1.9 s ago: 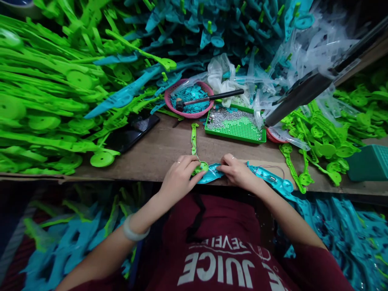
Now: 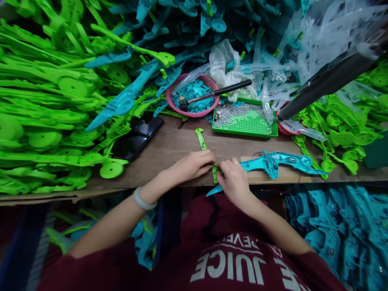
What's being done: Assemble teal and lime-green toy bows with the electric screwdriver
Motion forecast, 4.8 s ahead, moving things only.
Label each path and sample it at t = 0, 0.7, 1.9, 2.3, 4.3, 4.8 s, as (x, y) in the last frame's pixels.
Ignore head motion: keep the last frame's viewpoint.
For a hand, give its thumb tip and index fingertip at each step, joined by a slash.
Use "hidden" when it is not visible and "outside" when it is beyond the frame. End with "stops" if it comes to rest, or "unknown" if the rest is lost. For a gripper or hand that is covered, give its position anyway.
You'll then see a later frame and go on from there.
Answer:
teal bow body: (267, 164) (267, 164) (267, 164) (271, 168) hidden (252, 166)
ribbed lime-green bow limb half: (204, 148) (204, 148) (206, 150) (208, 154) (198, 161) (193, 151)
thin dark bowstring: (261, 154) (258, 152) (258, 158) (240, 166) hidden (237, 158)
left hand: (212, 166)/(214, 167) (211, 167)/(214, 168) (215, 166)/(214, 170) (220, 181)/(224, 172) (228, 188)/(221, 177) (220, 175)/(226, 167)
right hand: (219, 170)/(218, 174) (219, 170)/(215, 173) (219, 175)/(219, 173) (249, 172)/(244, 170) unknown

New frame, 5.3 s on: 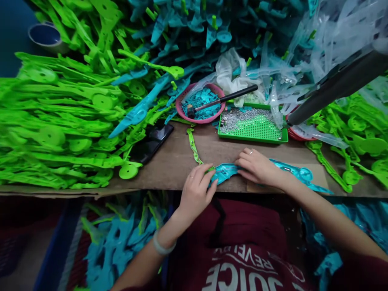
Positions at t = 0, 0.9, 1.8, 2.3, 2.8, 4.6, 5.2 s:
teal bow body: (270, 167) (259, 164) (259, 164) (265, 165) (270, 165) (244, 188) (262, 166)
ribbed lime-green bow limb half: (196, 154) (194, 152) (194, 154) (195, 154) (196, 154) (182, 177) (197, 164)
clear plastic blade insert: hidden hidden hidden hidden hidden (221, 178) (187, 162)
thin dark bowstring: (227, 164) (219, 166) (222, 165) (230, 165) (236, 164) hidden hidden
left hand: (216, 180)/(218, 173) (220, 182)/(222, 178) (221, 183)/(224, 177) (220, 183)/(226, 175) (224, 176)/(231, 167) (223, 207)/(227, 201) (203, 177)/(203, 174)
right hand: (237, 169)/(237, 169) (222, 171)/(224, 174) (226, 168)/(228, 172) (239, 167)/(235, 170) (244, 167)/(239, 168) (222, 176)/(220, 150) (214, 201)/(210, 178)

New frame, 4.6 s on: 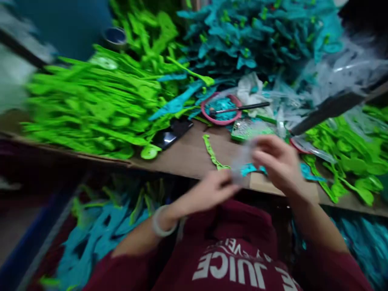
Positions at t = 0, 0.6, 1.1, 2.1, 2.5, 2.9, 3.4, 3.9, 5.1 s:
teal bow body: (259, 168) (269, 165) (270, 162) (270, 162) (270, 162) (270, 162) (270, 162) (272, 159) hidden
ribbed lime-green bow limb half: (212, 154) (214, 155) (214, 153) (215, 154) (215, 154) (215, 154) (217, 156) (215, 158) (200, 146)
clear plastic blade insert: (241, 162) (206, 152) (202, 163) (202, 164) (201, 165) (202, 163) (212, 157) (211, 159) (198, 148)
thin dark bowstring: hidden hidden (223, 167) (225, 169) (225, 169) (225, 169) (226, 169) (299, 176) hidden
left hand: (239, 185)/(241, 183) (218, 166)/(216, 166) (214, 177)/(220, 170) (216, 177)/(221, 168) (216, 177)/(221, 169) (216, 176)/(220, 171) (221, 169)/(217, 166) (223, 170)/(218, 169) (142, 10)/(136, 14)
right hand: (246, 156)/(242, 140) (224, 190)/(222, 169) (226, 168)/(223, 172) (227, 177)/(223, 173) (226, 175)/(224, 172) (226, 173)/(227, 174) (228, 176)/(226, 174) (229, 176)/(227, 176) unknown

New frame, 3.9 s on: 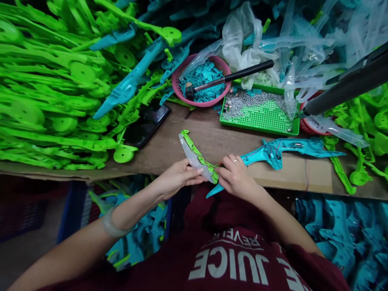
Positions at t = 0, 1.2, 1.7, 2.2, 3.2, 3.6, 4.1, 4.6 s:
teal bow body: (271, 153) hidden hidden (264, 190) (272, 157) (281, 156) (287, 149) (279, 158)
ribbed lime-green bow limb half: (199, 155) (174, 144) (174, 144) hidden hidden hidden hidden hidden
clear plastic blade insert: (192, 158) (169, 149) (169, 149) (169, 149) (202, 153) stops
smooth lime-green bow limb cover: hidden hidden hidden (196, 195) (203, 155) (203, 154) (197, 153) (203, 151)
left hand: (207, 171)/(205, 166) outside unknown

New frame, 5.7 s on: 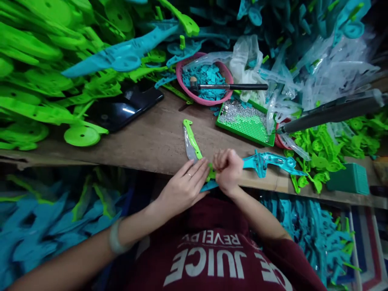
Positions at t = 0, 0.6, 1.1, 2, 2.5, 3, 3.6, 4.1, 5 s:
clear plastic blade insert: (189, 146) (188, 140) (188, 141) (193, 142) (193, 144) (191, 148) (191, 146) (192, 147) (204, 148)
smooth lime-green bow limb cover: (196, 148) (196, 142) (199, 142) (204, 144) (204, 145) (200, 148) (200, 146) (200, 146) (211, 146)
dark gray electric screwdriver: (332, 112) (332, 112) (332, 112) (332, 112) (332, 112) (332, 112) (332, 112) (332, 112) (325, 108)
thin dark bowstring: hidden hidden (279, 177) (280, 176) (241, 159) (280, 174) (281, 172) hidden hidden
left hand: (209, 188)/(212, 169) (212, 180)/(215, 165) (212, 176)/(214, 165) (215, 176)/(219, 166) (220, 176)/(220, 166) (212, 175)/(224, 171) (214, 174)/(222, 170) (213, 173)/(223, 168) (226, 175)/(229, 170)
right hand: (245, 147)/(230, 166) (229, 170)/(226, 170) (221, 172)/(220, 176) (223, 172)/(222, 178) (245, 172)/(237, 169) (229, 165)/(230, 166) (229, 165)/(230, 168) (229, 166)/(230, 166) (306, 121)/(304, 111)

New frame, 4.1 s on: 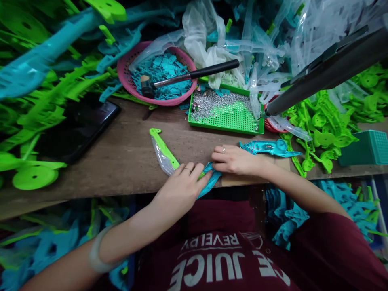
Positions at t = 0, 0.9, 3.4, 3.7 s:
teal bow body: (247, 149) (251, 157) stops
clear plastic blade insert: (162, 159) (179, 157) stops
smooth lime-green bow limb cover: (170, 157) (185, 153) stops
dark gray electric screwdriver: (324, 71) (311, 71) (304, 104) (262, 72)
left hand: (197, 181)/(209, 172) (212, 181)/(216, 173) (204, 183)/(215, 173) (200, 184)/(216, 175)
right hand: (215, 169)/(217, 168) (291, 97)/(288, 83) (222, 135)/(206, 132) (225, 77)/(223, 75)

